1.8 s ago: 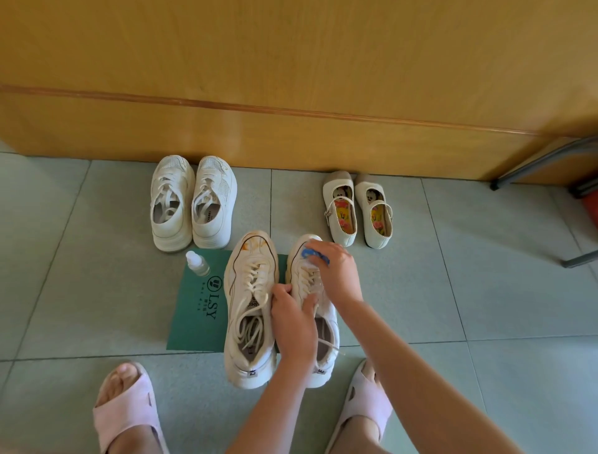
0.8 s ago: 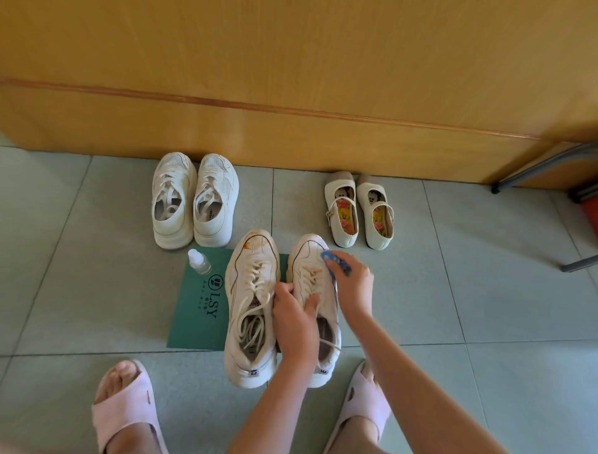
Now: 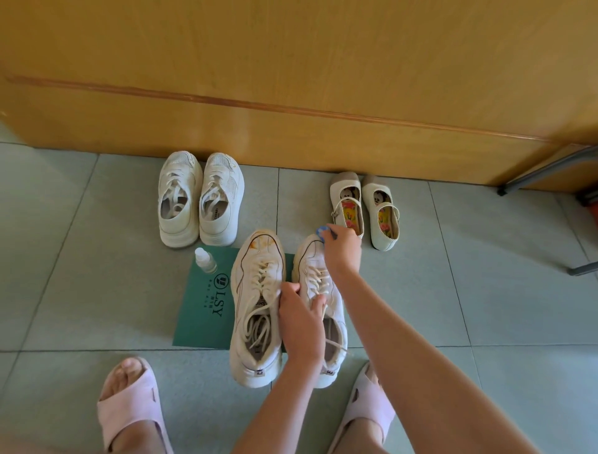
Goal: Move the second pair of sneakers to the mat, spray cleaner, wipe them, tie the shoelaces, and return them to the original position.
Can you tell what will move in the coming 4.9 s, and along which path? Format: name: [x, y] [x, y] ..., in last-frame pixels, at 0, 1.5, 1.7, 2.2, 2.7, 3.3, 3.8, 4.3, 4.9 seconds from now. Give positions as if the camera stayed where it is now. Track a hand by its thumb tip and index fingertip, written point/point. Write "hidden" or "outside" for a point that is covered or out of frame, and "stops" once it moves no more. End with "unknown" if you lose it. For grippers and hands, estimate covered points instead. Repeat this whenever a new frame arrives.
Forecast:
blue and white cloth: [326, 232] [341, 265] [351, 284] [345, 264] [346, 319] [352, 320] [348, 361] [350, 393] [353, 367]
left hand: [324, 288]/[301, 285] [322, 291]/[301, 285] [328, 287]/[301, 282] [332, 302]/[303, 272] [327, 300]/[305, 276] [325, 299]/[305, 277] [323, 298]/[306, 281] [325, 300]/[307, 282] [330, 301]/[310, 283]
right hand: [330, 232]/[319, 234] [340, 266]/[335, 270] [352, 282]/[354, 293] [341, 262]/[340, 250] [344, 324]/[341, 308] [353, 324]/[354, 305] [350, 369]/[366, 341] [351, 400]/[356, 379] [354, 372]/[352, 354]

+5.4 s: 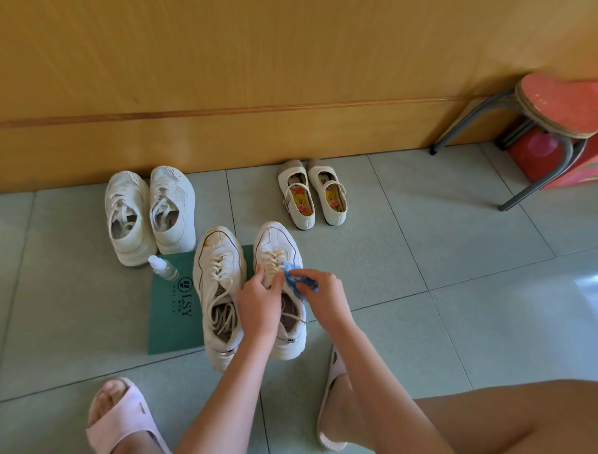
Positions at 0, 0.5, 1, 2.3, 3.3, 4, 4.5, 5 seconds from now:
blue and white cloth: [297, 279] [274, 247] [223, 246] [276, 240] [289, 217] [290, 264] [286, 288] [281, 253]
white sneaker with dark piping: [280, 290] [280, 293] [280, 293] [296, 285] stops
left hand: [279, 267]/[259, 260] [264, 229]/[272, 227] [234, 235]/[234, 233] [281, 234]/[279, 239] [288, 219]/[290, 223] [291, 270]/[292, 267] [286, 293]/[289, 296] [280, 258]/[283, 262]
right hand: [302, 286]/[291, 274] [283, 245]/[275, 229] [259, 255]/[279, 236] [295, 282]/[307, 251] [295, 280]/[303, 252] [301, 279]/[304, 253] [300, 279]/[300, 255] [300, 281]/[299, 257]

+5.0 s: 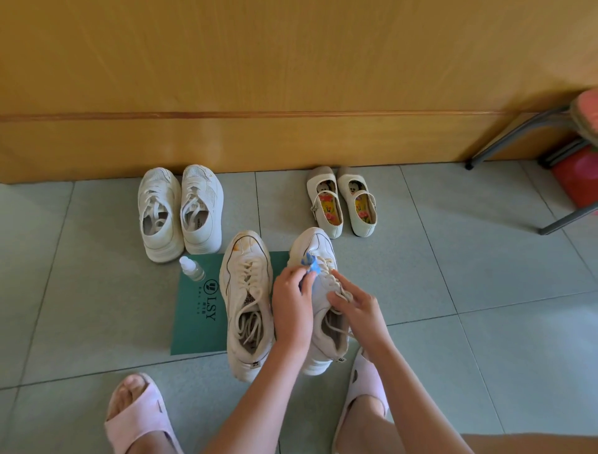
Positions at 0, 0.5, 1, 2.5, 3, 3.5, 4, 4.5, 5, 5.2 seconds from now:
blue and white cloth: [311, 265] [310, 289] [300, 236] [316, 359] [304, 389] [258, 312] [245, 297] [257, 279] [290, 262] [281, 254]
white sneaker with dark piping: [320, 299] [319, 299] [318, 300] [317, 299] [309, 301] [302, 306] stops
left hand: [310, 271]/[313, 274] [308, 287]/[311, 292] [300, 236]/[297, 235] [319, 357]/[321, 358] [302, 380]/[307, 384] [253, 305]/[260, 304] [243, 285]/[249, 287] [223, 259]/[245, 263] [273, 281]/[218, 268] [259, 283]/[224, 272]
right hand: [329, 295]/[329, 270] [329, 292]/[329, 269] [330, 292]/[330, 269] [332, 292]/[331, 271] [317, 292]/[318, 269] [310, 292]/[311, 271] [306, 288]/[310, 267] [252, 285]/[252, 255] [287, 260]/[292, 240] [277, 252]/[289, 232]

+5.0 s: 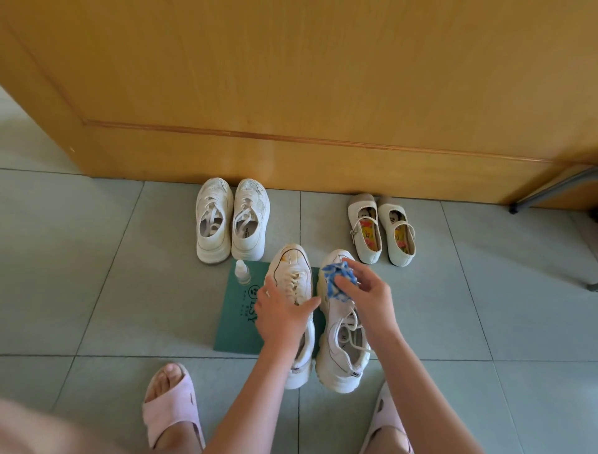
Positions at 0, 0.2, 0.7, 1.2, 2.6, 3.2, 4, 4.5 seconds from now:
blue and white cloth: [338, 279] [330, 270] [295, 241] [294, 253] [290, 241] [298, 237] [307, 239] [272, 254]
left hand: [318, 294]/[268, 275] [305, 295]/[273, 279] [302, 288]/[278, 283] [301, 288]/[281, 285] [298, 283]/[275, 282] stops
right hand: [336, 276]/[342, 259] [327, 268]/[338, 251] [291, 240]/[293, 236] [293, 261]/[289, 251] [288, 240]/[285, 235] [293, 237]/[295, 234] [306, 236]/[303, 229] [273, 249]/[272, 254]

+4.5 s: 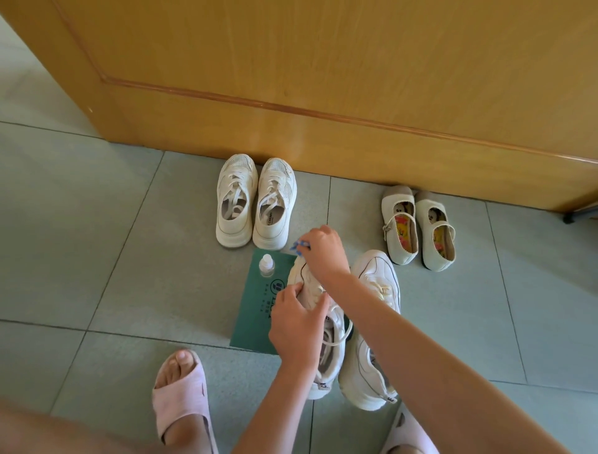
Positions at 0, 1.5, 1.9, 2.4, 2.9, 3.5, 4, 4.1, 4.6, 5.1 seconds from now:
blue and white cloth: [300, 247] [304, 253] [343, 249] [332, 260] [312, 238] [337, 280] [320, 235] [320, 240] [329, 283] [325, 329]
left hand: [327, 289]/[302, 281] [327, 289]/[301, 293] [324, 291]/[299, 282] [314, 291]/[297, 283] [311, 291]/[300, 288] [310, 291]/[300, 287] [300, 292]/[301, 297] [296, 290]/[297, 294] [295, 290]/[290, 290] [291, 286]/[290, 297]
right hand: [302, 241]/[300, 246] [307, 249]/[299, 248] [344, 243]/[337, 238] [329, 262]/[326, 246] [316, 234]/[310, 225] [342, 277]/[333, 268] [325, 239]/[318, 227] [326, 242]/[318, 229] [326, 286]/[326, 268] [316, 336]/[316, 315]

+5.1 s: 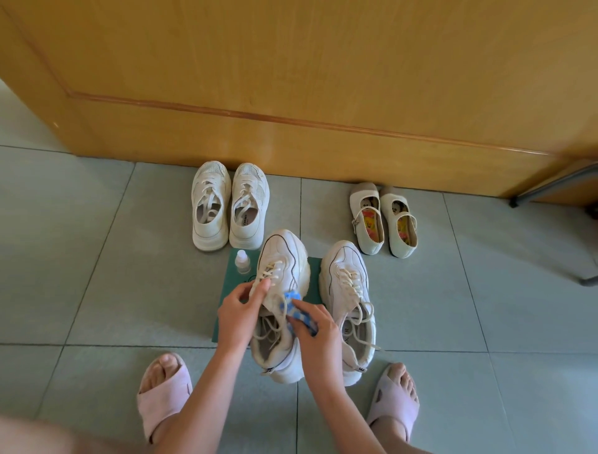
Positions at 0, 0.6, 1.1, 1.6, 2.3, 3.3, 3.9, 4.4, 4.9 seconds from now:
blue and white cloth: [298, 312] [314, 282] [301, 351] [281, 394] [298, 287] [308, 275] [269, 274] [290, 240] [284, 249]
left hand: [266, 278]/[266, 288] [272, 278]/[266, 279] [269, 278]/[265, 283] [270, 276]/[256, 274] [271, 277]/[266, 278] [268, 253]/[276, 254] [266, 256]/[266, 248] [302, 237]/[291, 230] [288, 248]/[283, 256]
right hand: [291, 320]/[290, 300] [309, 282]/[312, 260] [292, 361]/[292, 332] [269, 402]/[270, 372] [303, 294]/[296, 274] [305, 276]/[309, 268] [276, 283]/[302, 263] [286, 291]/[304, 266] [287, 293]/[303, 269]

